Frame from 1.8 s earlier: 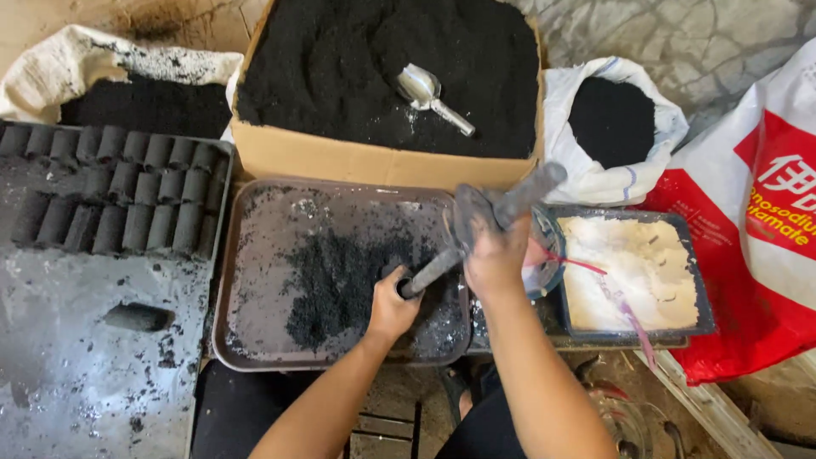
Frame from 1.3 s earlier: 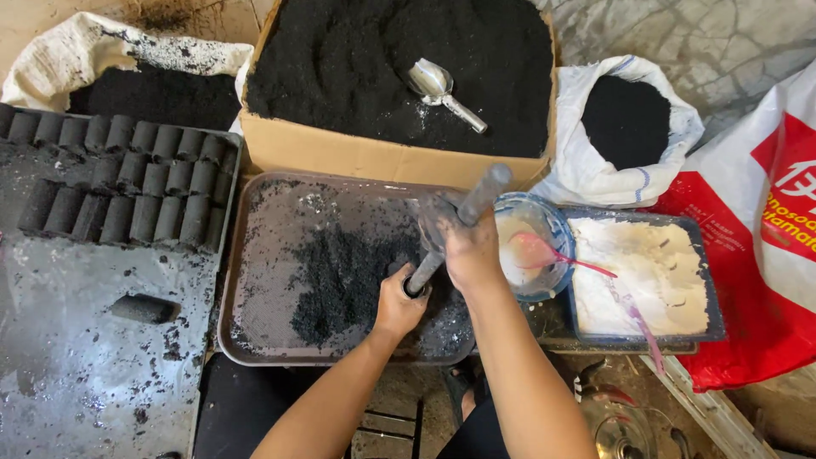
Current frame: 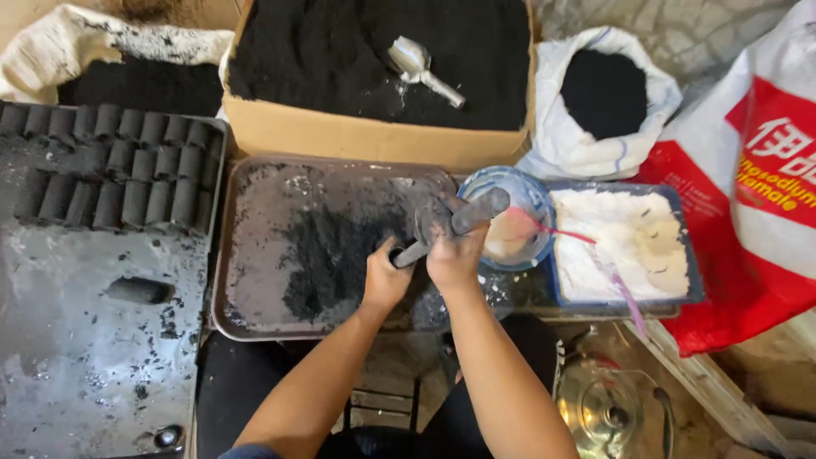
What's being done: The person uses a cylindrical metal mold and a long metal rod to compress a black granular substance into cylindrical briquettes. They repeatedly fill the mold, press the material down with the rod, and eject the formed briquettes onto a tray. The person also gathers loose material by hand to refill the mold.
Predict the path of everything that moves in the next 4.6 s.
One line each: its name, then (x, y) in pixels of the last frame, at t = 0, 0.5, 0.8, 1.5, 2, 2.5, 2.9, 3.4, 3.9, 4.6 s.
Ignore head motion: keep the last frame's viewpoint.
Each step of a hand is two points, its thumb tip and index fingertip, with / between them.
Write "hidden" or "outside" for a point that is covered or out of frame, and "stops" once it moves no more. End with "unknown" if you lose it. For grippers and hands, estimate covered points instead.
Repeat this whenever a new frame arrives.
cylindrical metal mold: (396, 259) (395, 261) (391, 273) (378, 289) (279, 270) (221, 311) (184, 331) (140, 350) (146, 343) (129, 345)
long metal rod: (450, 229) (548, 235) (518, 257) (517, 300) (489, 341) (445, 376) (396, 352) (278, 386) (265, 383) (250, 381)
left hand: (417, 255)/(412, 248) (409, 276)/(396, 250) (404, 290)/(398, 269) (383, 296)/(389, 274) (290, 264)/(283, 256) (222, 290)/(223, 301) (186, 312)/(186, 316) (140, 326)/(138, 336) (146, 322)/(145, 333) (132, 325)/(131, 332)
right hand: (433, 210)/(440, 199) (555, 190)/(536, 222) (537, 226)/(515, 247) (519, 278)/(527, 275) (492, 358)/(487, 326) (443, 369)/(433, 373) (404, 379)/(399, 381) (326, 406)/(335, 407) (329, 407)/(324, 404) (311, 402)/(307, 401)

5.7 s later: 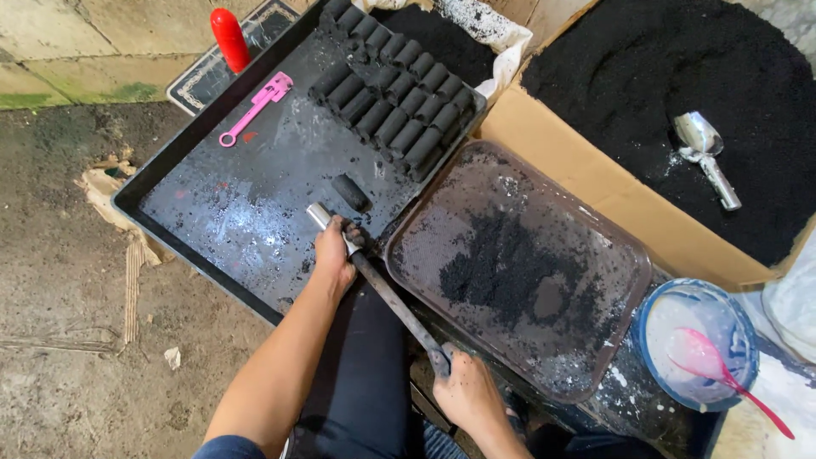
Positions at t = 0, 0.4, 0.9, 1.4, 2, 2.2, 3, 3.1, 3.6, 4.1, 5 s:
cylindrical metal mold: (333, 229) (330, 232) (333, 229) (332, 229) (349, 233) (347, 233) (364, 247) (366, 245) (441, 274) (572, 301) (571, 275)
long metal rod: (409, 321) (408, 321) (408, 318) (406, 318) (410, 312) (408, 308) (402, 292) (404, 289) (470, 338) (548, 402) (588, 343)
left hand: (342, 218)/(338, 223) (340, 220)/(335, 224) (341, 218)/(339, 222) (340, 217)/(336, 221) (352, 219)/(350, 220) (354, 220)/(351, 225) (376, 233)/(377, 241) (380, 232)/(379, 241) (458, 264)/(452, 270) (591, 304)/(583, 310) (590, 293)/(583, 268)
right hand: (447, 377)/(443, 377) (448, 381)/(439, 373) (447, 380)/(439, 376) (445, 380)/(434, 375) (441, 367)/(431, 359) (438, 359)/(434, 345) (413, 322)/(419, 322) (418, 322)/(423, 321) (486, 373)/(479, 375) (574, 452)/(561, 455) (612, 382)/(604, 379)

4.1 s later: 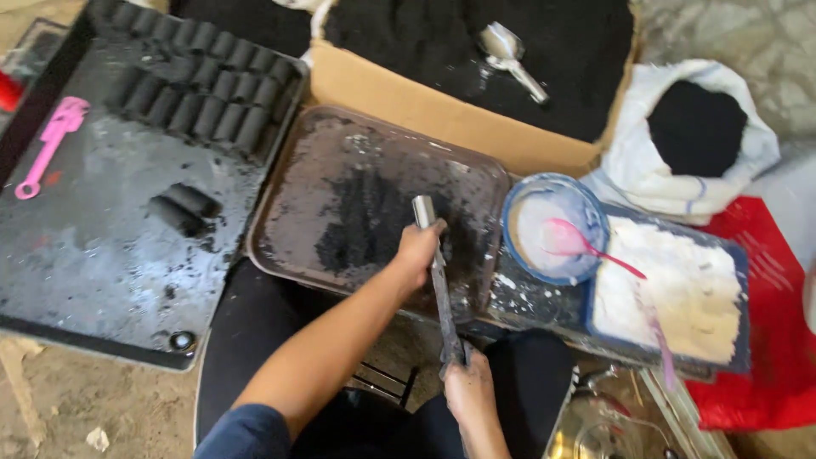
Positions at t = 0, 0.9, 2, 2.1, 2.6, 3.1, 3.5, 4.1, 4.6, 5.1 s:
cylindrical metal mold: (428, 227) (418, 203) (468, 286) (464, 281) (446, 258) stops
long metal rod: (447, 325) (473, 260) (482, 247) stops
pile of black granular mixture: (370, 223) (370, 223) (370, 223) (370, 223) (370, 223) (380, 220) (379, 200) (373, 208) (373, 190) (363, 213)
left hand: (444, 223)/(440, 232) (435, 213)/(428, 193) (463, 289)/(453, 276) (461, 284)/(456, 274) (390, 279)/(371, 248) (371, 263)/(341, 187) (375, 221)/(349, 148) (364, 214)/(343, 170) (353, 183)/(336, 161) (365, 248)/(343, 181)
right hand: (455, 359)/(445, 366) (479, 285)/(479, 285) (489, 257)/(496, 260) (475, 250)/(483, 249) (424, 229)/(441, 221) (412, 192)/(423, 174) (385, 177)/(390, 163) (379, 197)/(383, 176) (380, 187)/(391, 170) (373, 185)/(380, 164)

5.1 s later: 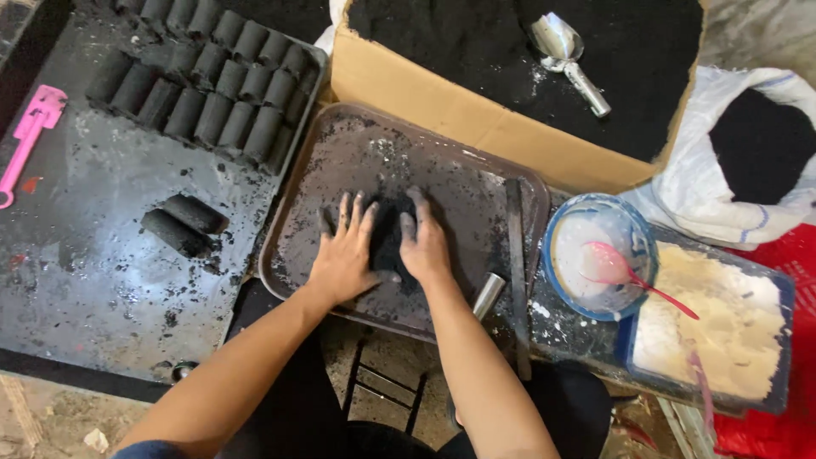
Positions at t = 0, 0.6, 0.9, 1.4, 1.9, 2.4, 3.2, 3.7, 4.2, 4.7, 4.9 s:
pile of black granular mixture: (389, 233) (396, 236) (395, 234) (399, 230) (395, 205) (383, 204) (388, 204) (389, 228) (389, 234) (388, 236) (393, 228)
left hand: (398, 285)/(375, 208) (383, 291)/(369, 204) (335, 297)/(356, 213) (377, 301)/(372, 208) (398, 220)/(371, 179) (390, 213)/(374, 171) (389, 213)/(386, 178) (388, 259)/(374, 191) (386, 287)/(368, 196) (385, 292)/(370, 196) (403, 287)/(373, 194)
right hand: (410, 214)/(418, 190) (420, 223)/(437, 205) (412, 305)/(426, 241) (404, 285)/(432, 231) (400, 224)/(414, 196) (392, 213)/(384, 185) (398, 218)/(397, 198) (413, 236)/(419, 197) (398, 275)/(417, 214) (402, 257)/(418, 204) (407, 199)/(408, 173)

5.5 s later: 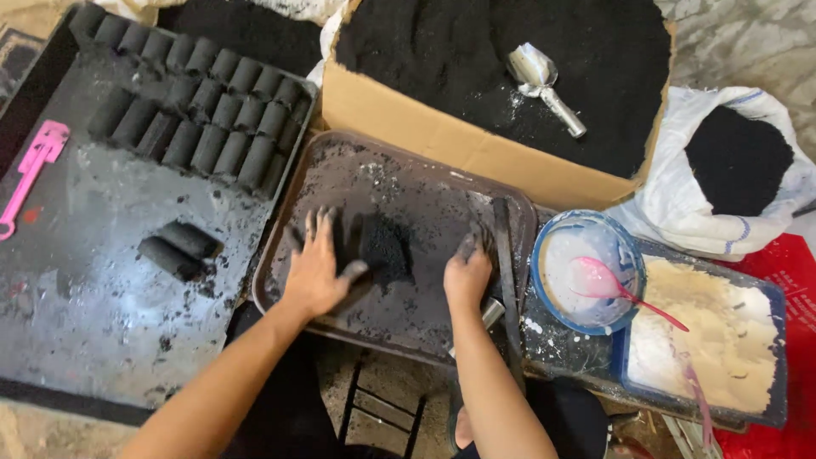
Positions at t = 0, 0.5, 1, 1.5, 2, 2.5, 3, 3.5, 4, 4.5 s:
pile of black granular mixture: (385, 250) (385, 250) (385, 250) (385, 250) (385, 250) (385, 250) (369, 262) (383, 256) (381, 254) (385, 249)
left hand: (377, 267)/(333, 213) (355, 266)/(303, 234) (363, 217)/(330, 187) (329, 181)/(317, 159) (285, 227)/(277, 209) (273, 272)/(273, 243) (323, 227)/(301, 202) (361, 203)/(348, 178) (331, 226)/(332, 199) (371, 235)/(354, 206)
right hand: (457, 246)/(456, 244) (434, 266)/(444, 256) (429, 212)/(439, 207) (373, 181)/(373, 179) (327, 190)/(325, 181) (316, 187)/(308, 165) (351, 228)/(336, 226) (452, 259)/(463, 247) (403, 202)/(404, 187) (419, 219)/(417, 205)

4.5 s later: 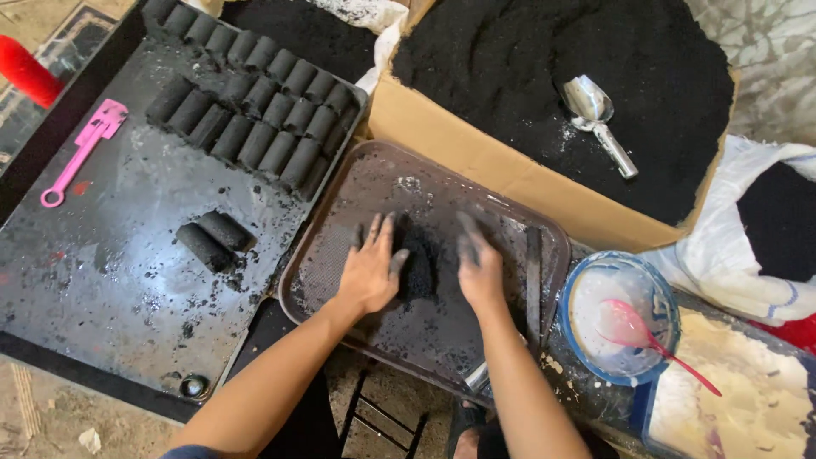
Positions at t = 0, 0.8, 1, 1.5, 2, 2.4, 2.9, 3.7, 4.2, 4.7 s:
left hand: (405, 251)/(391, 218) (399, 220)/(399, 190) (399, 234)/(398, 206) (348, 217)/(359, 206) (320, 204)/(336, 192) (303, 202)/(319, 177) (317, 256)/(324, 216) (363, 256)/(345, 229) (363, 257)/(346, 230) (395, 333)/(386, 250)
right hand: (456, 240)/(454, 225) (445, 241)/(448, 224) (431, 249)/(429, 231) (363, 313)/(363, 299) (299, 292)/(314, 261) (295, 279)/(327, 250) (360, 263)/(391, 237) (482, 313)/(495, 308) (467, 304)/(473, 312) (476, 301)/(493, 292)

